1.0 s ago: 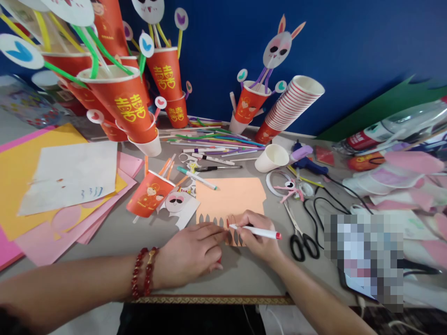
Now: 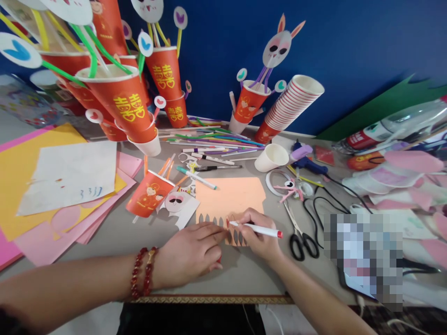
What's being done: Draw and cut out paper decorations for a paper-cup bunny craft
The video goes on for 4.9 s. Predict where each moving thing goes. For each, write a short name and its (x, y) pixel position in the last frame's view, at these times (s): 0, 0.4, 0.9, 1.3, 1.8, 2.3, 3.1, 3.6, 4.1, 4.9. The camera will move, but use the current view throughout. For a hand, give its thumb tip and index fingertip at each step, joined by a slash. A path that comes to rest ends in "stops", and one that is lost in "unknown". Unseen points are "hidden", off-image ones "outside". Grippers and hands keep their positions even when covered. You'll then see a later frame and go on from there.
right hand: (242, 223)/(242, 231) (242, 223)/(242, 231) (242, 224)/(243, 231) (243, 224)/(243, 233) (243, 224)/(243, 232) (243, 226)/(244, 235) (243, 225)/(243, 234) (242, 225)/(243, 234) (246, 215)/(245, 220) (244, 221)/(247, 228)

